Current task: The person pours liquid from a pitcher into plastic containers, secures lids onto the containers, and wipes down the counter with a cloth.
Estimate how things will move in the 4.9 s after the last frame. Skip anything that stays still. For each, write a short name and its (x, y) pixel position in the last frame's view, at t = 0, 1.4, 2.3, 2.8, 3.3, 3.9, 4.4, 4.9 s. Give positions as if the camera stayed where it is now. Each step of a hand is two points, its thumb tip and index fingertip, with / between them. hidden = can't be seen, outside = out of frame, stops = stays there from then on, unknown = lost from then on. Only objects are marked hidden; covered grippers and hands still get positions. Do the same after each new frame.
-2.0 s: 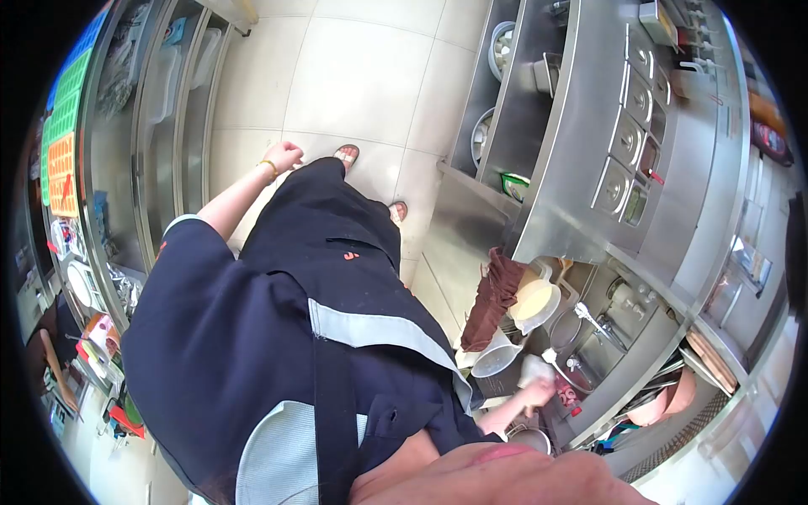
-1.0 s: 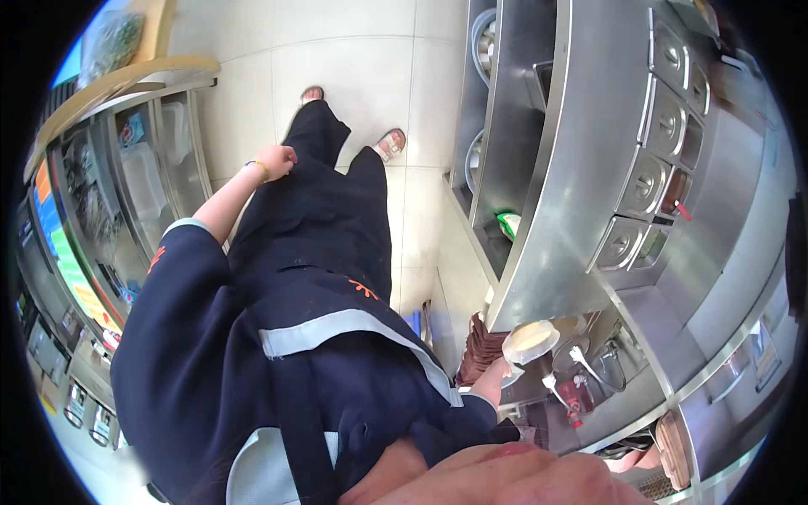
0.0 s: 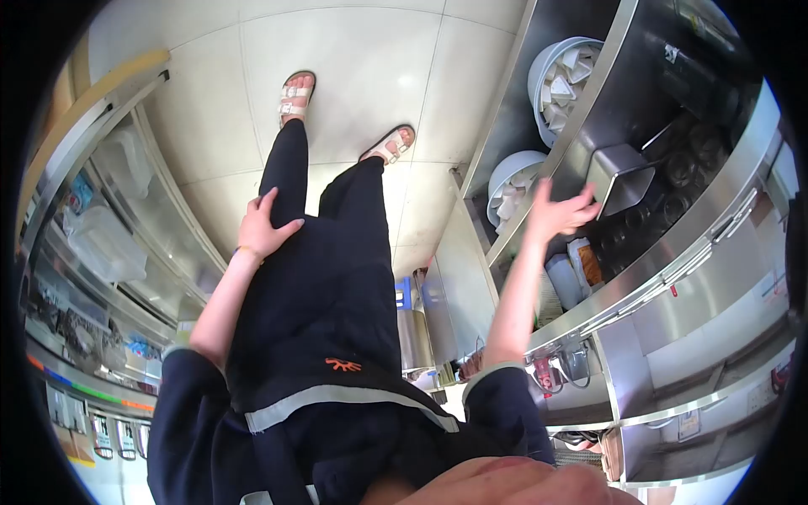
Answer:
clear ribbed plastic jar: hidden hidden (576, 195) (445, 177) (368, 113) (299, 142) (282, 164) (651, 407)
clear ribbed plastic jar: hidden hidden hidden hidden hidden (654, 220) (564, 221) (593, 415)
left hand: (298, 222)/(277, 181) (588, 26)/outside (653, 161)/(673, 91) (457, 182)/(450, 150) (360, 126)/(342, 108) (283, 175)/(270, 148) (261, 242)/(226, 180) (657, 455)/(674, 422)
right hand: (544, 182)/(589, 186) (687, 195)/(687, 201) (536, 211)/(538, 215) (478, 231)/(474, 222) (658, 224)/(665, 235) (642, 232)/(644, 251) (542, 280)/(569, 291) (589, 451)/(603, 439)

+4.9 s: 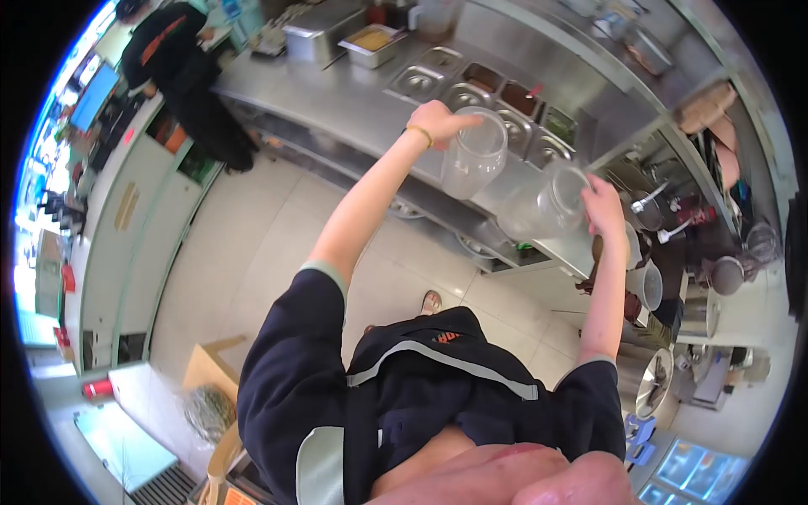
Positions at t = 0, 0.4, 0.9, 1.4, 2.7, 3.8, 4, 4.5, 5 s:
translucent plastic pitcher with handle: (629, 246) (629, 246) (629, 246) (629, 246) (623, 261) (627, 267) (621, 271) (623, 267) (652, 260)
clear ribbed plastic jar: (475, 154) (526, 159) (522, 152) stops
clear ribbed plastic jar: (545, 202) (558, 192) stops
left hand: (478, 126)/(448, 133) (546, 124)/(509, 122) (714, 163)/(755, 133) (726, 247)/(758, 231) (608, 271)/(608, 267) (625, 222)/(620, 240) (614, 242)/(609, 250) (622, 241)/(622, 248) (653, 237)/(652, 235)
right hand: (584, 194)/(584, 176) (589, 169)/(592, 169) (742, 307)/(783, 300) (721, 335)/(744, 326) (634, 267)/(616, 274) (631, 280)/(619, 283) (632, 288)/(623, 288) (624, 297)/(623, 292) (655, 291)/(653, 285)

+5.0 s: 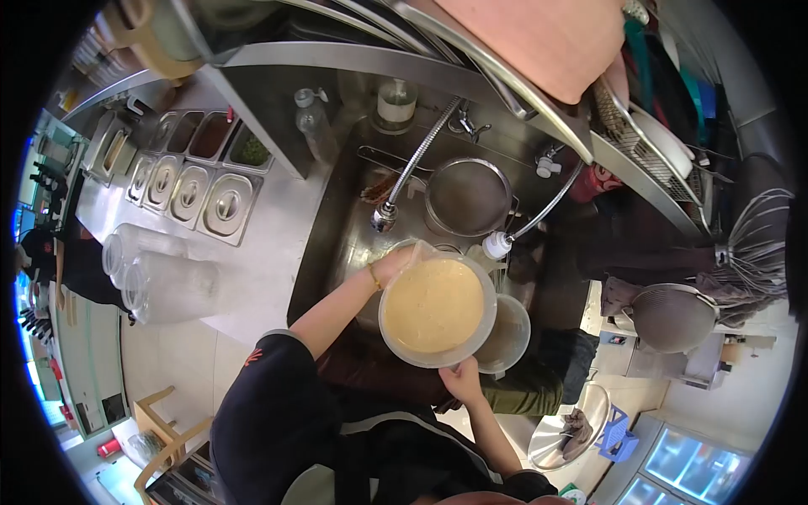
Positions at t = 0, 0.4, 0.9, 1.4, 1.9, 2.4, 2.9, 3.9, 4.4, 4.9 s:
translucent plastic pitcher with handle: (437, 307) (423, 354) (394, 405) (368, 409) (391, 387) (330, 342) (244, 299) (178, 300) (174, 296) (171, 297)
left hand: (426, 265)/(436, 255) (404, 288)/(425, 272) (394, 323)/(415, 319) (369, 344)/(396, 340) (371, 322)/(387, 330) (282, 306)/(306, 309) (215, 300)/(236, 295) unknown
right hand: (442, 366)/(440, 354) (444, 423)/(443, 410) (394, 463)/(393, 452) (370, 459)/(372, 451) (377, 448)/(417, 437) (360, 423)/(387, 398) (279, 378)/(286, 343) (187, 359)/(192, 346) (176, 353)/(182, 339) (169, 354)/(175, 340)

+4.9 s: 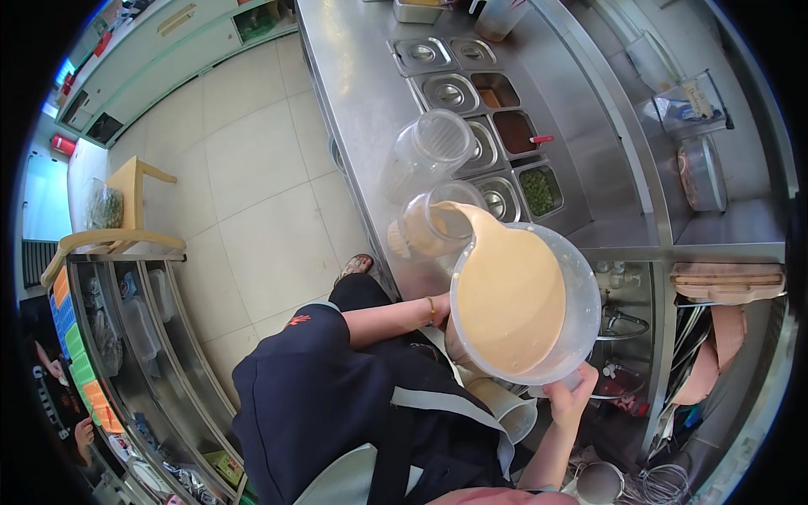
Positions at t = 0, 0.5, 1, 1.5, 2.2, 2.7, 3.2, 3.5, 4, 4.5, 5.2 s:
translucent plastic pitcher with handle: (521, 303) (523, 301) (526, 300) (528, 299) (538, 303) (539, 303) (540, 304) (540, 303) (542, 304) stops
right hand: (551, 379)/(551, 368) (557, 377)/(555, 366) (561, 377)/(558, 368) (567, 377)/(562, 366) (575, 374)/(570, 362) (578, 374)/(572, 360) (582, 372)/(576, 359) (586, 372)/(578, 361) (593, 370)/(586, 358) (598, 368)/(594, 353) (602, 363)/(601, 344)

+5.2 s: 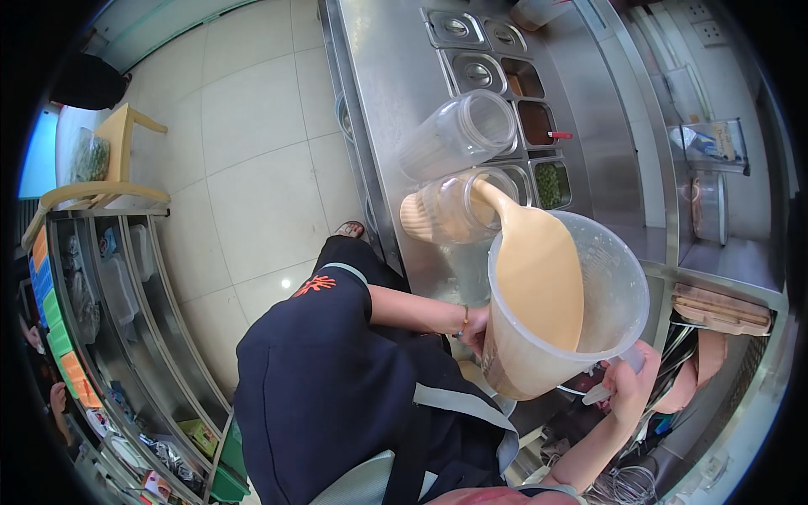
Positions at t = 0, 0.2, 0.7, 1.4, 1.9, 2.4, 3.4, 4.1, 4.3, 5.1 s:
translucent plastic pitcher with handle: (563, 303) (563, 303) (564, 303) (565, 303) (566, 302) (561, 302) (500, 344) (385, 342) (382, 304) (392, 174)
left hand: (512, 300)/(513, 340) (512, 301)/(512, 341) (512, 299)/(513, 344) (514, 302)/(514, 346) (514, 303)/(515, 347) (510, 302)/(512, 340) (475, 284)/(473, 308) (378, 288)/(360, 318) (362, 260)/(339, 293) (354, 188)/(311, 218)
right hand: (618, 366)/(617, 348) (621, 362)/(625, 339) (625, 360)/(631, 336) (627, 355)/(631, 332) unknown

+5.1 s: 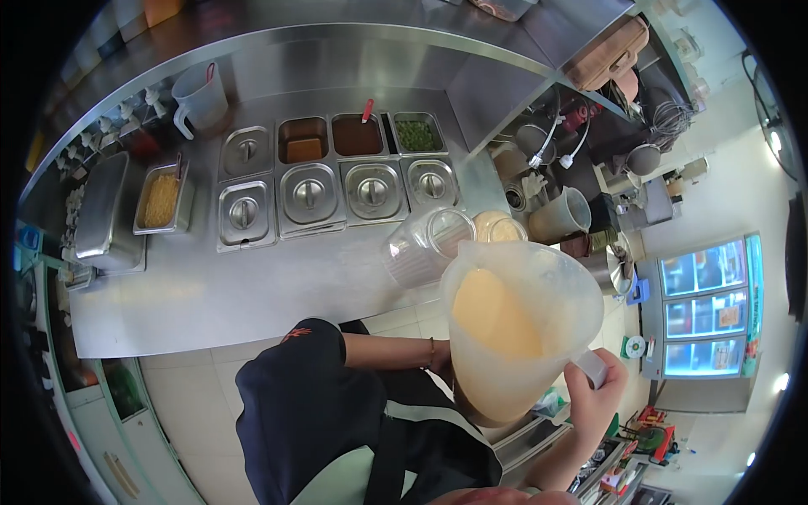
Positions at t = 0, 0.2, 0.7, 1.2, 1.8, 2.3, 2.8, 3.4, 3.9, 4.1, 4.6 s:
left hand: (487, 341)/(494, 366) (486, 343)/(492, 369) (490, 346)/(499, 377) (496, 349)/(503, 376) (501, 349)/(509, 377) (507, 354)/(517, 380) (514, 355)/(527, 381) (521, 362)/(531, 387) (527, 364)/(536, 387) (529, 362)/(538, 387) (534, 361)/(544, 387)
right hand: (576, 366)/(580, 377) (572, 359)/(578, 371) (575, 350)/(582, 357) (580, 335)/(590, 342) (582, 327)/(593, 335) (586, 325)/(597, 333) (588, 317)/(601, 322) (595, 312)/(606, 310) (596, 306)/(608, 303) (595, 303)/(608, 301) (596, 293)/(616, 280)

